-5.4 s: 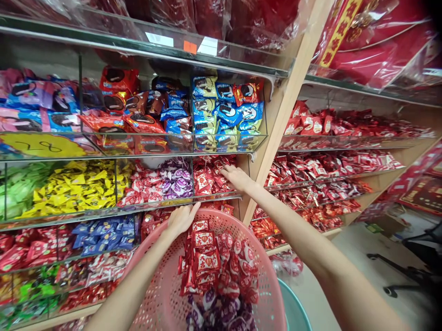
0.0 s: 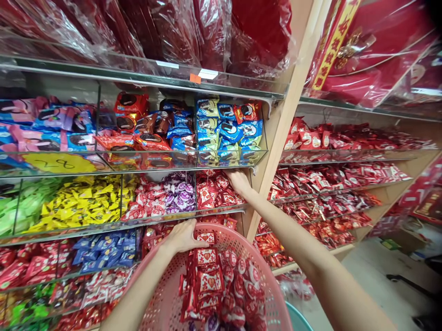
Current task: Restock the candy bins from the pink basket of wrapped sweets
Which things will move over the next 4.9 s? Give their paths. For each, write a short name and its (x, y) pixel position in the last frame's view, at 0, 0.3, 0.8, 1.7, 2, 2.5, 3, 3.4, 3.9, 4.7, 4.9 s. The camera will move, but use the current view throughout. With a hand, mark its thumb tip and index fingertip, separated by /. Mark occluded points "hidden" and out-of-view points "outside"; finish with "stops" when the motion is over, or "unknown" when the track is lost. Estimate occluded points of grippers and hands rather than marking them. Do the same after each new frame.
pink plastic basket: (207, 290) (207, 291) (206, 300) (208, 308) (208, 310) (207, 311) (207, 313) (206, 314) (206, 317) (204, 320) (205, 321)
red and white candy packet: hidden (232, 182) (226, 207) (218, 232) (216, 232) (220, 235) (225, 241) (225, 261) (235, 267) (221, 276) (220, 279)
left hand: (208, 243)/(197, 228) (207, 243)/(198, 227) (208, 238)/(198, 228) (208, 241)/(197, 230) (207, 240)/(196, 230) (207, 235)/(197, 230) stops
right hand: (230, 177)/(225, 173) (233, 179)/(226, 172) (236, 207)/(233, 206) (226, 227)/(225, 228) (224, 228)/(222, 231) (229, 229)/(227, 229) (231, 247)/(225, 237) (236, 256)/(223, 251) (242, 259)/(247, 268) (231, 291)/(221, 291) (232, 295)/(219, 291)

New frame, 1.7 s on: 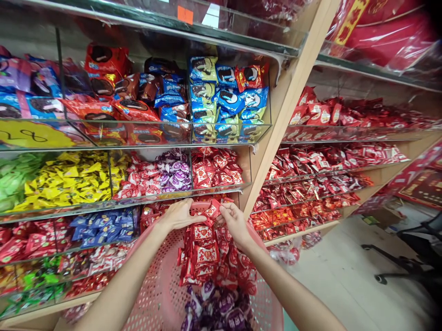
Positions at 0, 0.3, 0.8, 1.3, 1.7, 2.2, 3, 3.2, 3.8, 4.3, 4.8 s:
pink plastic basket: (204, 276) (203, 278) (203, 278) (203, 281) (202, 281) (202, 283) (200, 285) stops
red and white candy packet: (213, 211) (212, 211) (216, 214) (221, 219) (220, 237) (230, 243) (216, 250) (215, 252) (217, 240) (222, 232) (222, 230)
right hand: (221, 206)/(221, 207) (219, 207)/(218, 210) (224, 208)/(222, 208) (226, 224)/(221, 216) (231, 233)/(218, 228) (236, 235)/(241, 243) (226, 263)/(216, 262) (226, 266)/(214, 263) (226, 260)/(215, 253) (231, 228)/(225, 226) (224, 237)/(224, 220)

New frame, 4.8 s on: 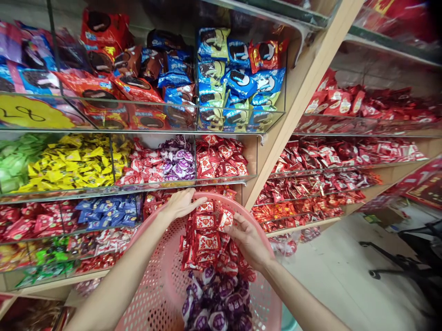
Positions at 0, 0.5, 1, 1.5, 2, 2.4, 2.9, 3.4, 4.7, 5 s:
pink plastic basket: (200, 272) (200, 273) (200, 272) (200, 272) (201, 271) (201, 271) (201, 272) (200, 272) (204, 263) (205, 259)
red and white candy packet: (224, 221) (229, 227) (216, 240) (201, 244) (205, 237) (206, 238) (206, 239) (204, 240) (206, 224) (206, 224)
right hand: (227, 227)/(226, 211) (225, 233)/(230, 222) (218, 241)/(221, 232) (204, 242)/(208, 239) (209, 234)/(217, 232) (210, 232)/(218, 234) (213, 235)/(216, 227) (201, 264)/(201, 233) (212, 225)/(209, 200) (231, 154)/(231, 145)

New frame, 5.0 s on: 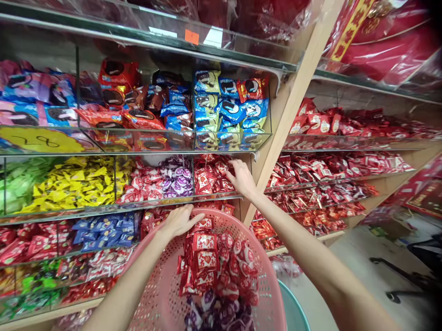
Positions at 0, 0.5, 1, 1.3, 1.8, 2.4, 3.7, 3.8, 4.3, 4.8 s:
pink plastic basket: (204, 280) (203, 268) (203, 278) (203, 284) (203, 285) (202, 288) (200, 291) stops
red and white candy packet: hidden hidden (226, 171) (228, 206) (208, 240) (205, 242) (207, 247) (207, 247) (204, 242) (202, 242)
right hand: (228, 171)/(228, 162) (209, 156)/(208, 153) (229, 170)/(223, 163) (233, 203)/(227, 201) (212, 244)/(210, 233) (212, 241)/(215, 234) (211, 267)/(211, 251) (211, 282)/(209, 262) (212, 260)/(206, 250) (212, 268)/(207, 249)

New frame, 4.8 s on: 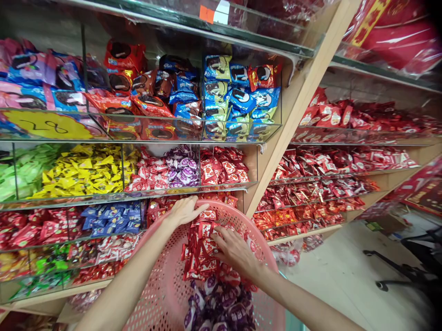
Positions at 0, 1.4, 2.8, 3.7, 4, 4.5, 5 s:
pink plastic basket: (204, 277) (175, 302) outside outside outside outside outside
left hand: (207, 206)/(197, 205) (176, 228)/(165, 230) unknown
right hand: (217, 254)/(212, 237) (185, 221)/(189, 222) outside outside/(3, 259) outside/(15, 259) (28, 275)/(57, 273) (60, 298)/(83, 300)

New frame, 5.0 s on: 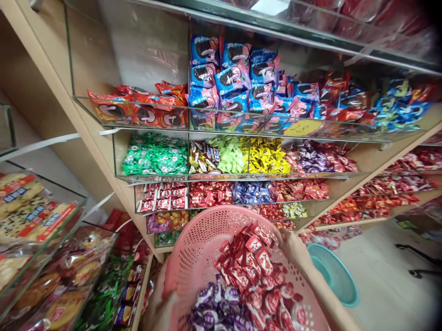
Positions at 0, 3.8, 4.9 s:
pink plastic basket: (238, 276) (252, 244) (247, 251)
left hand: (173, 292)/(169, 264) (224, 202)/(215, 209) (226, 200)/(215, 203)
right hand: (274, 230)/(277, 235) (311, 260)/(308, 273) (276, 161)/(274, 161)

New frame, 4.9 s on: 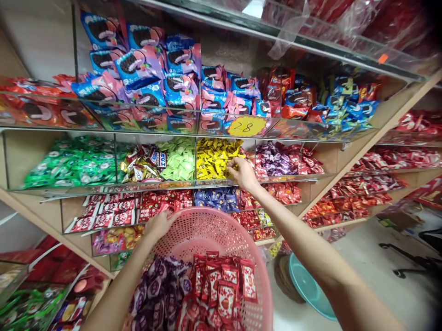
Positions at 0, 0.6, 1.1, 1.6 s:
pink plastic basket: (199, 276) (199, 275) (198, 264) (201, 259)
small yellow wrapped candy: (229, 167) (218, 237) (223, 251) (224, 250)
right hand: (228, 167)/(227, 167) (221, 232)/(217, 234) unknown

